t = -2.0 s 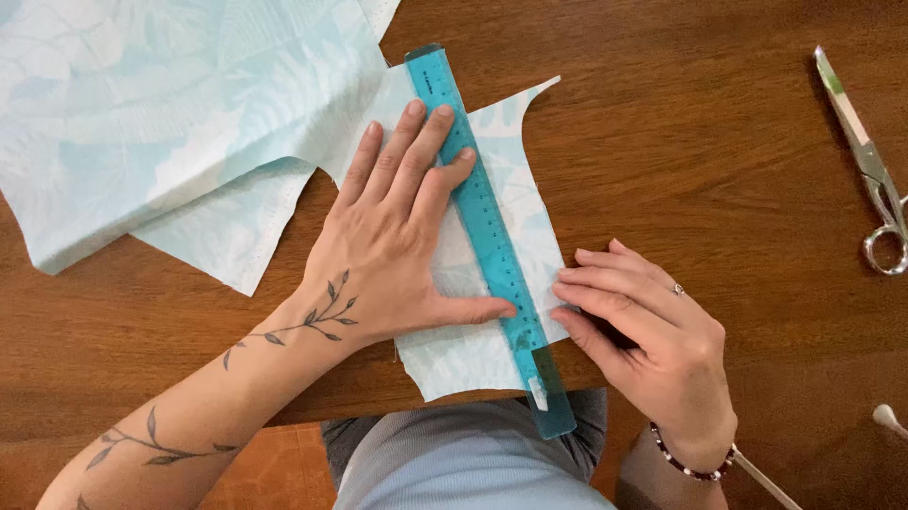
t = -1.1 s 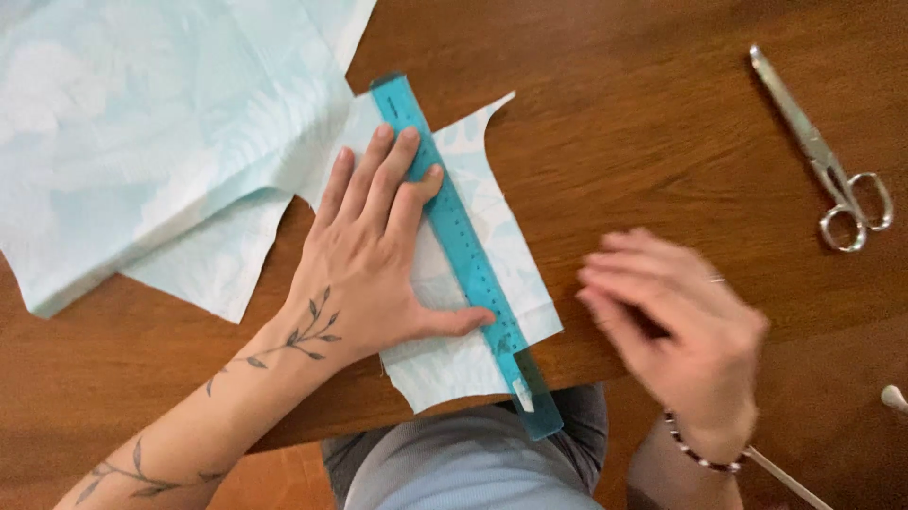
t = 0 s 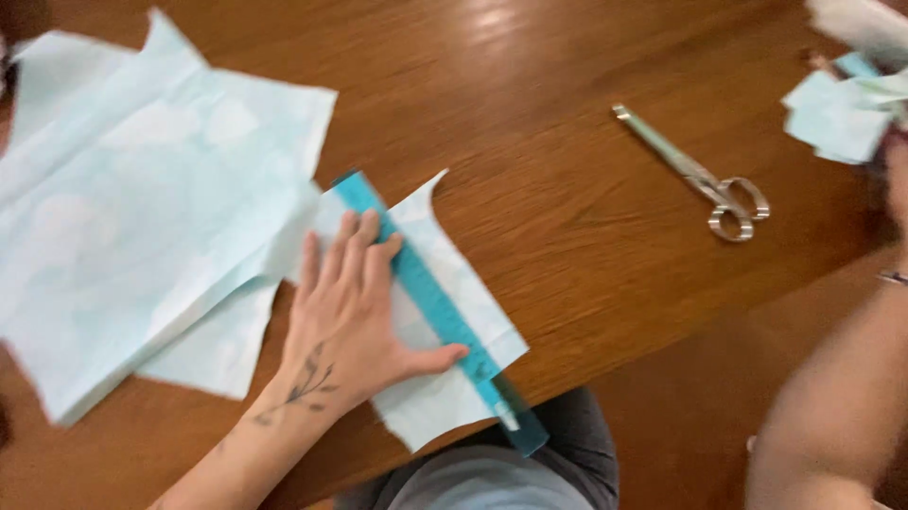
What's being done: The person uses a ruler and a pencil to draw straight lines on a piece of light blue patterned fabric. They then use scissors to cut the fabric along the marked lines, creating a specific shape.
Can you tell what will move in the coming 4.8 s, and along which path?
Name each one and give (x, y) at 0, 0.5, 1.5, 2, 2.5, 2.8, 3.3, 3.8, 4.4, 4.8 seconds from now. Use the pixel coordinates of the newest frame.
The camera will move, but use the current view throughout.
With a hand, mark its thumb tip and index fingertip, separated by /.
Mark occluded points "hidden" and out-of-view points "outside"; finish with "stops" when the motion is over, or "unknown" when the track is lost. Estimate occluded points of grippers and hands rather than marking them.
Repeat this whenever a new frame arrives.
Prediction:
transparent blue ruler: (437, 310) (435, 313) (435, 308) (433, 303) (429, 306) (440, 302) (482, 222) (452, 135) (430, 149) (426, 156)
orange ballpoint pen: (831, 78) (707, 149) (485, 280) (565, 390) (573, 320) (576, 260) (581, 187) (564, 157) (544, 123) (530, 99)
left hand: (469, 357)/(394, 239) (467, 364)/(392, 250) (475, 362)/(395, 253) (475, 362)/(393, 253) (470, 351)/(391, 250) (417, 348)/(374, 276) (400, 359)/(329, 243) (475, 366)/(395, 288) (498, 289)/(386, 200) (477, 268)/(380, 199)
right hand: (838, 142)/(854, 119) (726, 229)/(670, 185) (489, 272)/(494, 280) (588, 394)/(603, 397) (561, 332)/(540, 311) (470, 375)/(473, 307) (553, 248)/(572, 217) (525, 94)/(514, 82) (500, 89)/(484, 93) (499, 121)/(477, 95)

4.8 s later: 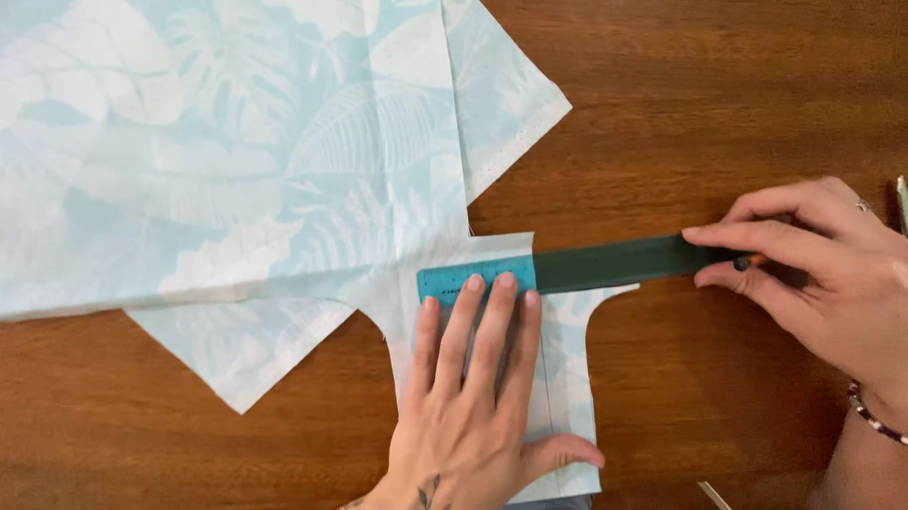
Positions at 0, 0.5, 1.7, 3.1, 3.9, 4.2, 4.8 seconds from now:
transparent blue ruler: (603, 265) (600, 275) (587, 271) (655, 268) (615, 242) (629, 431) (624, 509)
orange ballpoint pen: (752, 264) (766, 280) (682, 289) (563, 232) (766, 288) outside outside
light blue leaf-patterned fabric: (305, 213) (305, 213) (305, 213) (305, 213) (294, 223) (419, 278) (449, 294)
left hand: (618, 461)/(534, 300) (593, 430)/(525, 304) (599, 429)/(532, 304) (595, 436)/(535, 306) (469, 457)/(425, 279) (403, 426)/(412, 346) outside
right hand: (700, 266)/(697, 224) (702, 282)/(696, 241) (629, 275)/(667, 255) (442, 256)/(444, 250) (696, 275)/(716, 248) (702, 452)/(696, 419) (663, 503)/(644, 481)

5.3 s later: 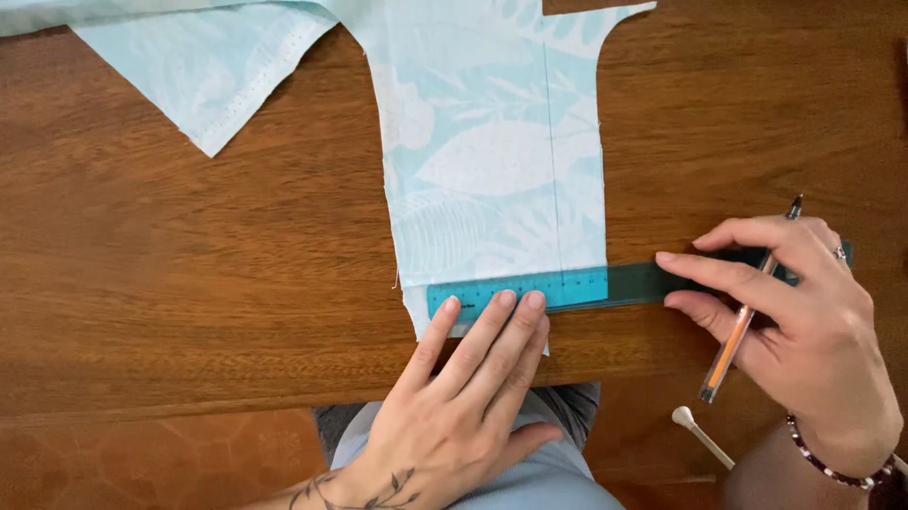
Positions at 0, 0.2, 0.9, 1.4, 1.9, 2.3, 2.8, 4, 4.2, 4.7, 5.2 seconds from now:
transparent blue ruler: (640, 282) (644, 282) (651, 281) (641, 288) (669, 283) (663, 283) (666, 282) (561, 314) (539, 330) (443, 201) (443, 157)
orange ballpoint pen: (752, 302) (754, 301) (763, 304) (738, 320) (586, 266) (572, 276) (569, 279) (674, 308) (678, 313) (626, 325) (603, 322)
left hand: (568, 422)/(546, 320) (574, 425)/(548, 322) (570, 430)/(555, 323) (553, 427)/(557, 324) (533, 413)/(553, 338) (512, 395)/(553, 338) (511, 396)/(552, 339) (546, 340)/(552, 300) (479, 327)/(492, 325) (396, 74)/(402, 104) (479, 208)/outside
right hand: (674, 289)/(671, 255) (677, 289)/(674, 253) (686, 288)/(686, 246) (657, 341)/(643, 325) (479, 286)/(481, 293) (467, 292)/(469, 300) (465, 291)/(469, 301) (618, 294)/(590, 252) (627, 297)/(584, 265) (557, 307)/(547, 263) (534, 310)/(528, 260)

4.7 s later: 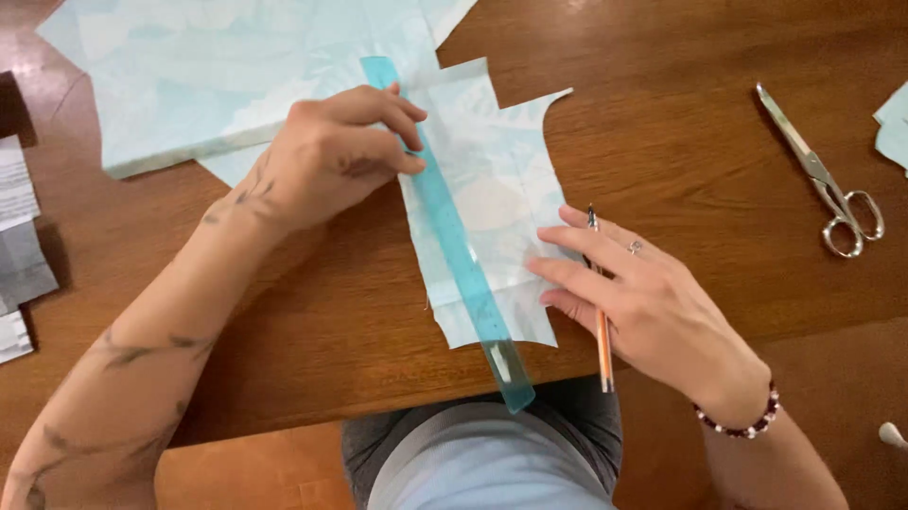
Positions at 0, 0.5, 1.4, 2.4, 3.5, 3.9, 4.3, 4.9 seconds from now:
transparent blue ruler: (448, 234) (444, 206) (420, 201) (411, 222) (424, 237) (422, 228) (419, 220) (418, 215)
orange ballpoint pen: (600, 300) (584, 303) (589, 296) hidden hidden outside (483, 2) outside
left hand: (406, 156)/(412, 173) (476, 238)/(407, 92) (456, 297)/(400, 106) (426, 310)/(394, 116) (438, 306)/(399, 113) (444, 305)/(397, 115) (448, 306)/(398, 115) (451, 301)/(397, 114)
right hand: (547, 298)/(532, 266) (531, 306)/(518, 268) (541, 291)/(528, 266) outside unknown

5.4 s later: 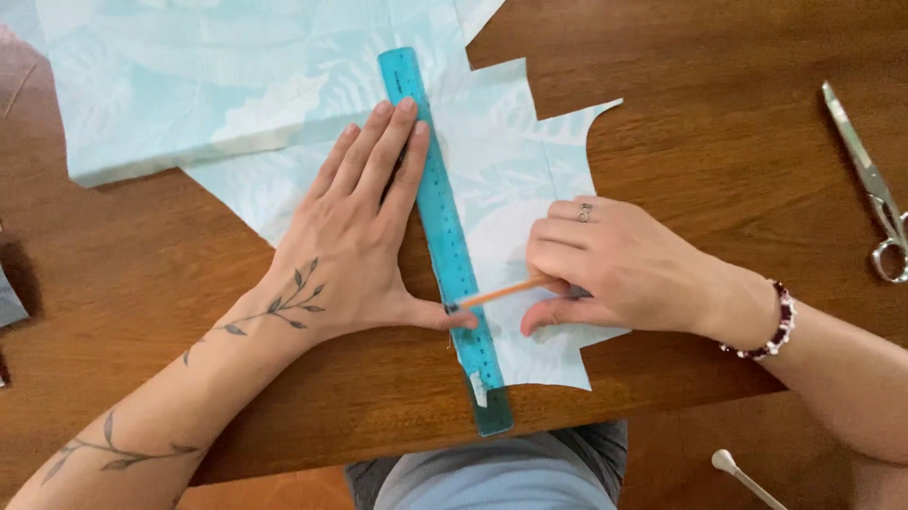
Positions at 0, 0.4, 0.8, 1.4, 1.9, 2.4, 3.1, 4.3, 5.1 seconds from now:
transparent blue ruler: (444, 238) (446, 236) (446, 236) (445, 240) (444, 244) (444, 243) (443, 239) (441, 292) (409, 297)
orange ballpoint pen: (522, 288) (523, 302) (524, 296) (603, 93) (487, 35) (488, 47) (568, 382) (766, 280) (753, 413)
left hand: (478, 330)/(426, 126) (480, 328)/(427, 126) (479, 333)/(426, 125) (481, 335)/(425, 126) (481, 338)/(422, 127) (481, 339)/(422, 127) (480, 338)/(422, 127) (468, 367)/(440, 164) (405, 372)/(430, 345)
right hand: (520, 334)/(564, 284) (518, 338)/(569, 289) (518, 341)/(571, 287) (586, 170)/(578, 207) (451, 67)/(448, 65) (441, 78)/(432, 79) (519, 372)/(498, 376) (713, 313)/(678, 325) (740, 320)/(701, 299)

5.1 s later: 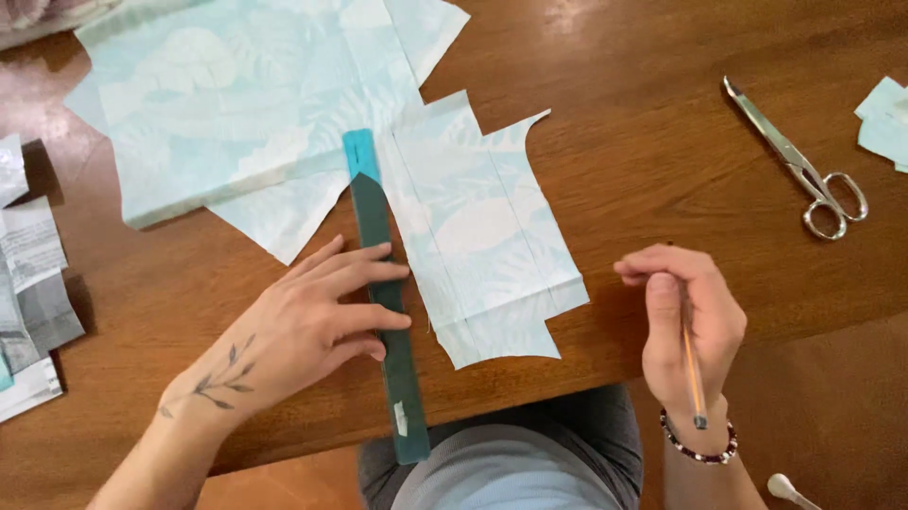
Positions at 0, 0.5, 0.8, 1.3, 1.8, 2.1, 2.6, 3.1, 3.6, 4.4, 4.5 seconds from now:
transparent blue ruler: (384, 290) (365, 338) (423, 279) (530, 184) (483, 123) (485, 116) (492, 125) (495, 130) (490, 108) (462, 120) (459, 117)
orange ballpoint pen: (690, 354) (554, 427) (691, 437) (775, 200) (650, 84) (653, 72) (669, 73) (677, 75) outside (429, 42) (433, 42)
left hand: (386, 356)/(406, 330) (416, 360)/(409, 344) (494, 334)/(498, 316) (558, 320)/(518, 275) (542, 184)/(470, 126) (558, 191)/(458, 113) (548, 177)/(463, 120) (543, 176)/(466, 123) (557, 191)/(466, 121) (550, 189)/(463, 121) (549, 187)/(462, 119)
right hand: (661, 272)/(633, 263) (483, 405)/(490, 365) (602, 327)/(601, 320) (678, 158)/(676, 148) (587, 95)/(591, 60) (594, 80)/(592, 56) (612, 77)/(613, 59) (622, 79)/(621, 63) (623, 51)/(627, 26) (394, 97)/(391, 95) (398, 98)/(394, 95)

